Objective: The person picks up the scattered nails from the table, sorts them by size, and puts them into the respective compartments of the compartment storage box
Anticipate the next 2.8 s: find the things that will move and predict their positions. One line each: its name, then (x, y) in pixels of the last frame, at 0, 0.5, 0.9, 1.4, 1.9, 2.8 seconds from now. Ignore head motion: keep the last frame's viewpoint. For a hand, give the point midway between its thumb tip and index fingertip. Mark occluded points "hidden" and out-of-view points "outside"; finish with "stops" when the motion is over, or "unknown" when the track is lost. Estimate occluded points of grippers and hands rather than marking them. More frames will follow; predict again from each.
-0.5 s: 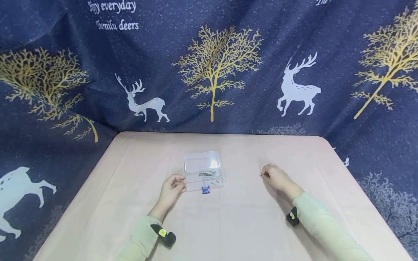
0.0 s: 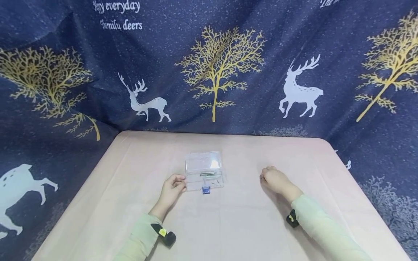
small metal nail: (262, 177) (261, 178) (261, 178) (263, 177) (255, 176) (234, 173)
right hand: (263, 179) (263, 181) (263, 180) (263, 179) (257, 179) (234, 176)

